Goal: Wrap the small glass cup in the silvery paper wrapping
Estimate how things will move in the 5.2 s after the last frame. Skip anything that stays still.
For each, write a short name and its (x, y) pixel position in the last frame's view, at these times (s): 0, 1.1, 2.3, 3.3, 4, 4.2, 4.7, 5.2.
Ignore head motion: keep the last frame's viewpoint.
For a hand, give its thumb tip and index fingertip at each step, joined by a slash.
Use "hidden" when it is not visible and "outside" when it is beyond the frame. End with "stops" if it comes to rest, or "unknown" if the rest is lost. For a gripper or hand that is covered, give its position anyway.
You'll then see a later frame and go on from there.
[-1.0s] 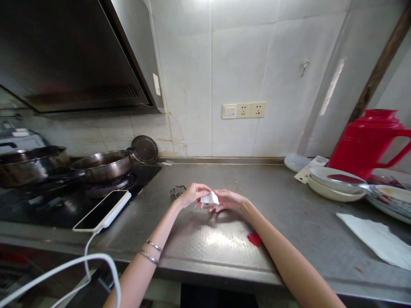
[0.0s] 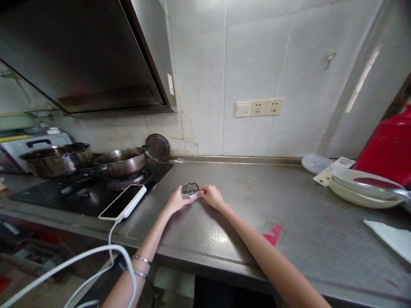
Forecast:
small glass cup: (190, 190) (191, 189) (249, 191) (247, 195) stops
silvery white paper wrapping: (190, 197) (191, 196) (247, 199) (244, 203) (244, 203) (245, 203) (244, 200) (245, 187)
left hand: (193, 202)/(184, 187) (189, 199)/(188, 187) (245, 202)/(245, 191) (241, 205)/(242, 194) (242, 205)/(241, 196) (242, 205)/(240, 196) (235, 203)/(229, 182) (248, 193)/(244, 182)
right hand: (198, 194)/(198, 195) (193, 198)/(191, 186) (252, 201)/(249, 186) (248, 204)/(245, 190) (248, 205)/(244, 190) (248, 205)/(244, 189) (253, 199)/(256, 201) (252, 188)/(255, 191)

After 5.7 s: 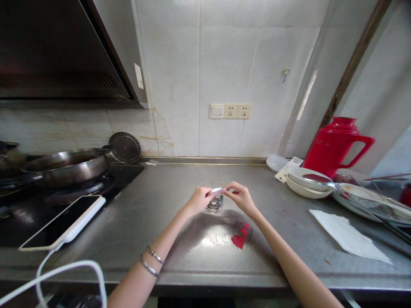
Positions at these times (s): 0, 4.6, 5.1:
silvery white paper wrapping: (217, 190) (218, 202) (216, 200)
left hand: (218, 193)/(215, 200) (218, 210)/(212, 195) (218, 210)/(214, 196)
right hand: (222, 191)/(224, 192) (225, 208)/(215, 207) (221, 208)/(210, 202)

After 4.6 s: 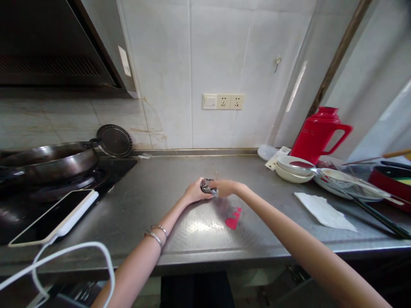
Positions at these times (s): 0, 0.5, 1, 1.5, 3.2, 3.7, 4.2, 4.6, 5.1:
small glass cup: (207, 187) (207, 187) (207, 186) (205, 185) (201, 183) (200, 181) (200, 179) (203, 187) (199, 180)
silvery white paper wrapping: (213, 190) (210, 189) (206, 187) (204, 185) (202, 182) stops
left hand: (212, 197)/(207, 184) (213, 197)/(208, 185) (212, 197)/(207, 184) (212, 200)/(207, 184) (197, 172)/(208, 178) unknown
right hand: (219, 195)/(209, 195) (215, 195)/(205, 191) (211, 199)/(208, 197) (201, 191)/(206, 193) (214, 180)/(203, 186) (214, 200)/(202, 194) (204, 189)/(199, 186) (214, 186)/(208, 189) (211, 185)/(206, 186)

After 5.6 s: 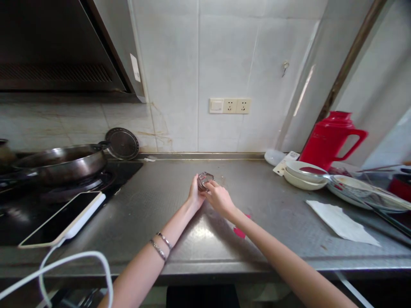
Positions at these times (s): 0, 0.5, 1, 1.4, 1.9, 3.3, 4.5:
left hand: (199, 173)/(205, 177) (204, 174)/(217, 180) (203, 175)/(213, 178) (199, 177)/(206, 178) (202, 175)/(215, 179) (199, 176)/(204, 177) (205, 175)/(211, 178)
right hand: (204, 193)/(203, 188) (224, 187)/(215, 189) (224, 189)/(218, 190) (206, 193)/(206, 195) (223, 189)/(212, 187) (207, 195)/(202, 190) (223, 191)/(218, 193)

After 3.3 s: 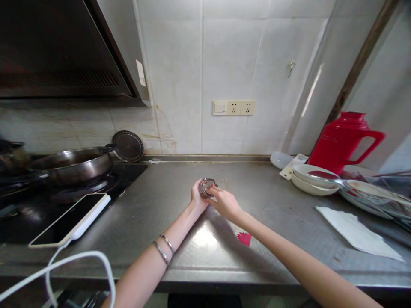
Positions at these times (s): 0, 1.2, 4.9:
silvery white paper wrapping: hidden (215, 189) (214, 172)
right hand: (210, 200)/(205, 194) (226, 195)/(221, 197) (216, 173)/(215, 174)

